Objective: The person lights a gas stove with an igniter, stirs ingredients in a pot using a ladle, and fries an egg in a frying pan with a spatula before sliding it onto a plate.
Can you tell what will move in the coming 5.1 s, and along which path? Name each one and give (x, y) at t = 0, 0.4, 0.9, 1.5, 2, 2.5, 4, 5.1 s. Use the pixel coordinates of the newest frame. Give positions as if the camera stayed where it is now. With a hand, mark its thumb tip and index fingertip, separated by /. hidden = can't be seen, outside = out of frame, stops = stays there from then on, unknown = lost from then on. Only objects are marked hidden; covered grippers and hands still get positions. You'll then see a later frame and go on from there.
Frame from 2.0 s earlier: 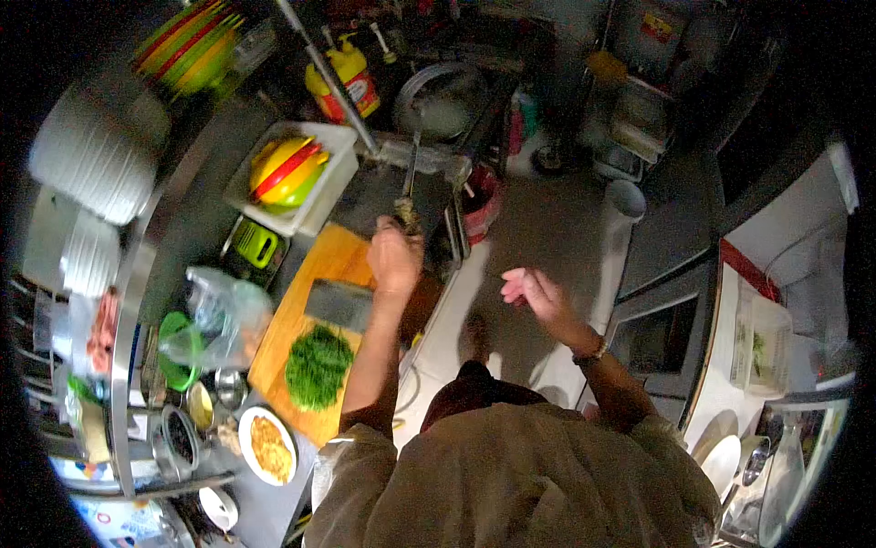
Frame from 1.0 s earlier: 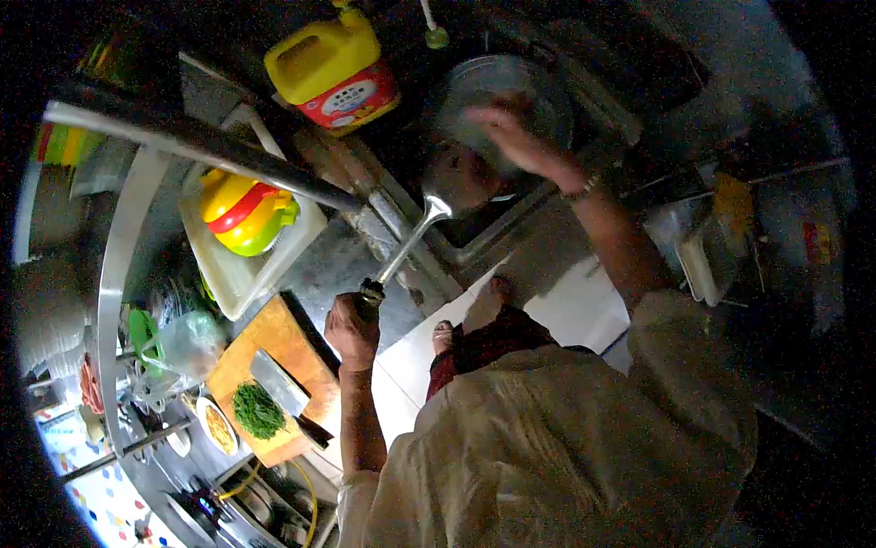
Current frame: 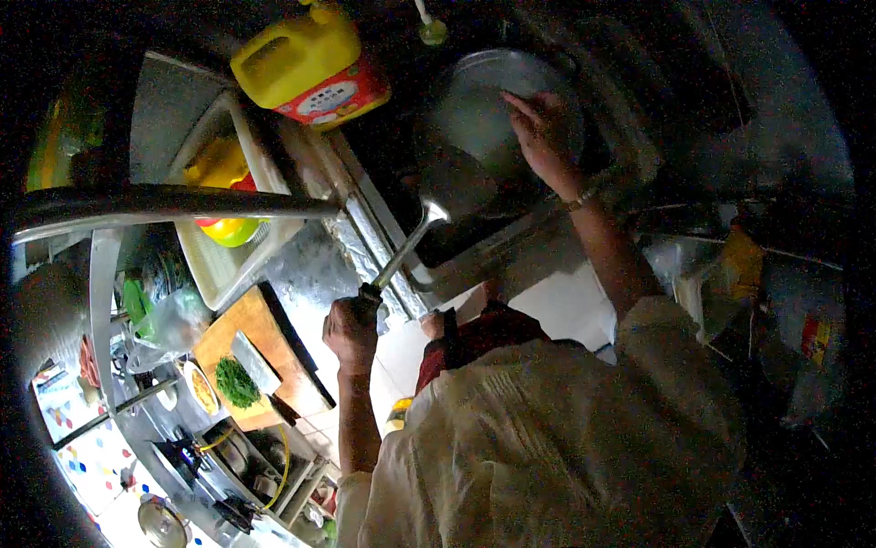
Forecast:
metal spatula with wrapped wooden handle: (408, 247) (415, 255) (399, 264) (405, 275) (400, 275) (387, 297) (180, 448) hidden
left hand: (368, 301)/(358, 305) (369, 307)/(360, 310) (356, 320)/(351, 326) (359, 326)/(348, 330) (356, 329)/(345, 333) (372, 359)/(357, 360) (190, 450)/(174, 447) (239, 502)/(239, 500)
right hand: (512, 118)/(504, 99) (451, 160)/(464, 142) (483, 138)/(483, 111) (480, 127)/(480, 109) (449, 173)/(443, 151) (529, 139)/(532, 112) (190, 405)/(193, 386) (90, 361)/(87, 352)

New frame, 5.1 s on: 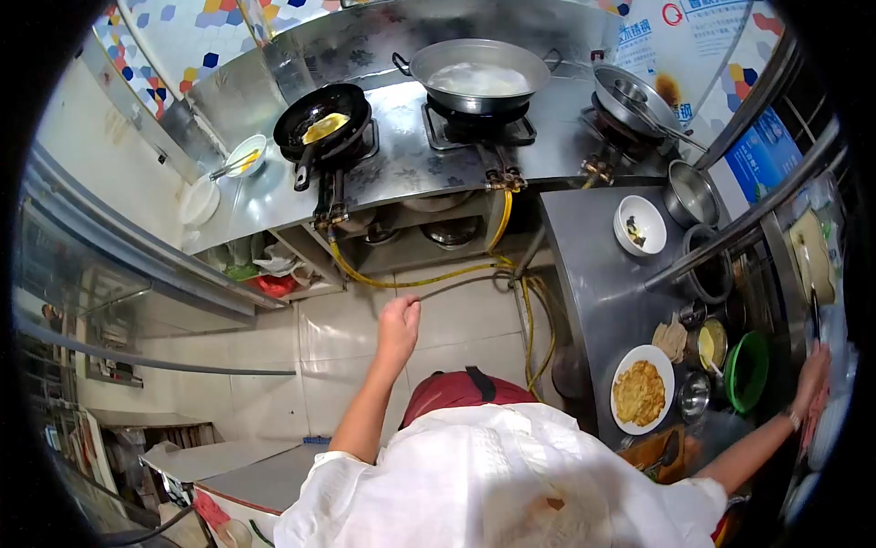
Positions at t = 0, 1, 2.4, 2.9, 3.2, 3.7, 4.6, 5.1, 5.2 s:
black-handled gas igniter: (816, 318) (312, 248) (366, 181) (351, 164) (353, 167) (353, 182) (482, 302) (464, 293) (466, 293)
left hand: (416, 305)/(415, 300) (304, 220)/(311, 221) (311, 220)/(320, 228) stops
right hand: (815, 340)/(817, 348) (324, 255)/(323, 260) (323, 191)/(327, 201) (321, 172)/(322, 180) (327, 171)/(326, 180) (330, 185)/(333, 194) (463, 308)/(466, 316) (452, 300)/(455, 306) (457, 302)/(459, 308)

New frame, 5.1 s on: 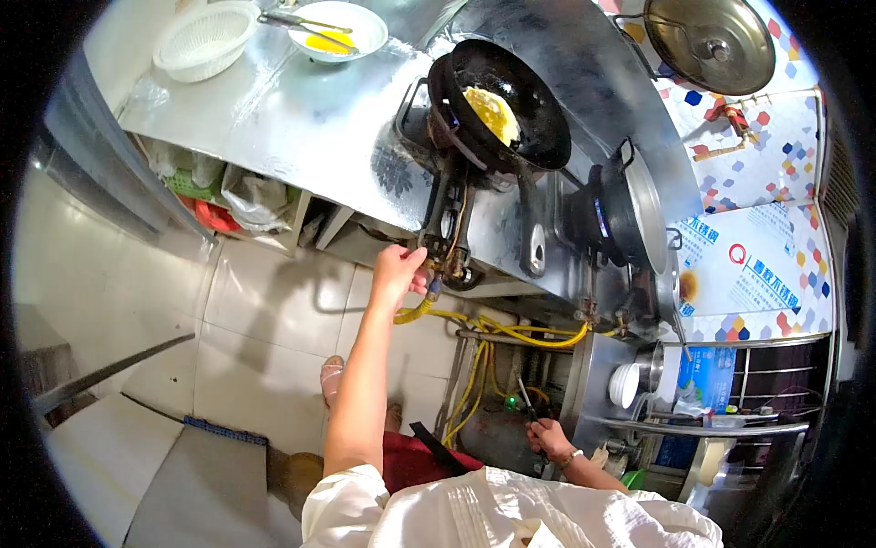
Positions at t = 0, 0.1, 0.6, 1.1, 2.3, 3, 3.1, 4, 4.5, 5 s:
black-handled gas igniter: (531, 412) (530, 411) (527, 408) (578, 417) (706, 483) hidden hidden hidden hidden hidden
long steel ladle: hidden hidden (675, 310) (675, 310) (675, 310) (675, 310) (673, 305) (685, 251) (665, 252) (663, 272)
left hand: (424, 250)/(420, 260) (424, 250)/(420, 259) (424, 250)/(420, 258) (336, 298)/(332, 300) (553, 408)/(543, 411) (554, 341)/(547, 348) (554, 329)/(549, 337) (580, 310)/(575, 313) (583, 311)/(579, 314) (582, 312)/(567, 310)
right hand: (531, 424)/(527, 428) (530, 424)/(526, 428) (525, 422)/(521, 426) (575, 439)/(566, 437) (697, 475)/(697, 471) (686, 338)/(675, 332) (686, 330)/(675, 325) (696, 305)/(699, 292) (688, 299)/(690, 283) (697, 318)/(688, 306)

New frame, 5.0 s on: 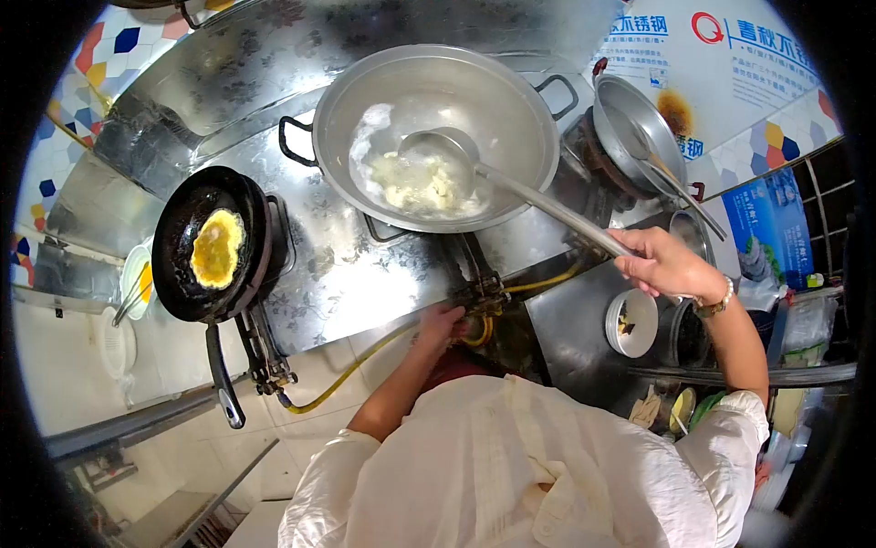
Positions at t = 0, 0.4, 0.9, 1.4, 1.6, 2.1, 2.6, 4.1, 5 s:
long steel ladle: (527, 195) (492, 175) (527, 151) (542, 155) (545, 154) (563, 142) (657, 175) (657, 163) (657, 163)
left hand: (462, 309)/(457, 306) (461, 306)/(461, 310) (463, 308)/(463, 308) (464, 307)/(463, 307) (460, 302)/(463, 312) (449, 305)/(456, 321) (442, 319)/(450, 332) (707, 463)/(705, 457) (614, 454)/(607, 455)
right hand: (620, 264)/(602, 234) (562, 259)/(552, 229) (567, 247)/(573, 213) (574, 250)/(582, 218) (574, 254)/(585, 223) (585, 259)/(595, 230) (666, 214)/(660, 219) (773, 459)/(775, 453) (621, 507)/(625, 507)

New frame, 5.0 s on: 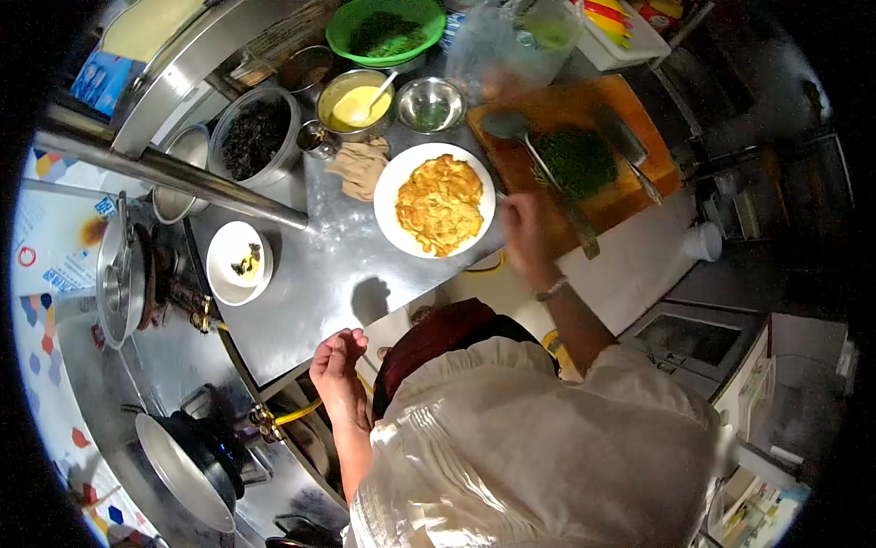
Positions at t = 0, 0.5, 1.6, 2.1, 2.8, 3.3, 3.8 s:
metal spatula with wrapped wooden handle: (545, 171) hidden outside outside outside stops
left hand: (336, 339)/(349, 335) (358, 338)/(365, 330) outside outside outside stops
right hand: (502, 211)/(506, 200) (569, 224)/(580, 213) outside outside outside outside outside

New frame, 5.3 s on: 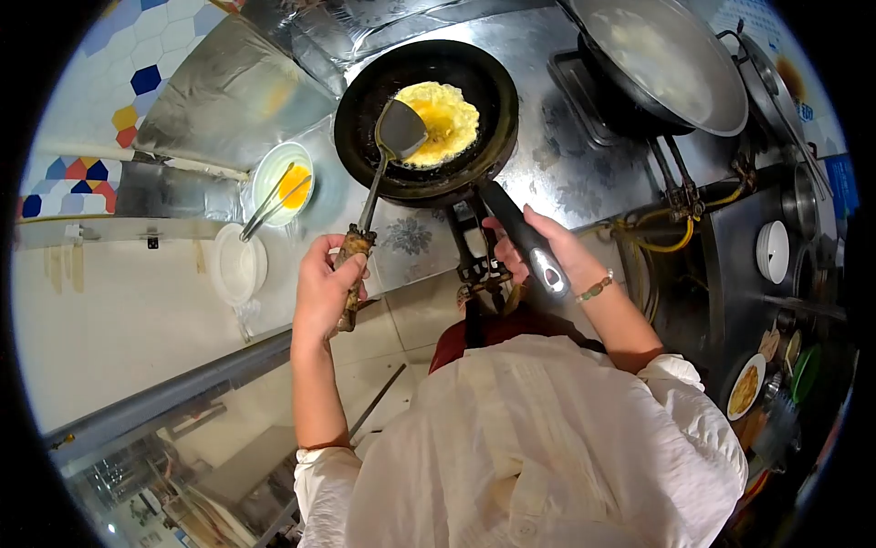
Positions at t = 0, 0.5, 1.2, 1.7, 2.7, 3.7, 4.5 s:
metal spatula with wrapped wooden handle: (371, 203) (364, 197) (358, 193) (355, 192) (372, 189) (356, 191) (407, 222)
left hand: (362, 256)/(353, 243) (346, 238)/(343, 230) (322, 225)/(330, 222) (325, 224)/(329, 221) (323, 231)/(334, 226) (350, 258)/(338, 236) (386, 280)/(391, 273)
right hand: (526, 207)/(491, 229) (569, 201)/(517, 216) (572, 210)/(522, 219) (569, 218)/(518, 227) (565, 221)/(516, 228) (583, 263)/(537, 263) (616, 231)/(577, 242)

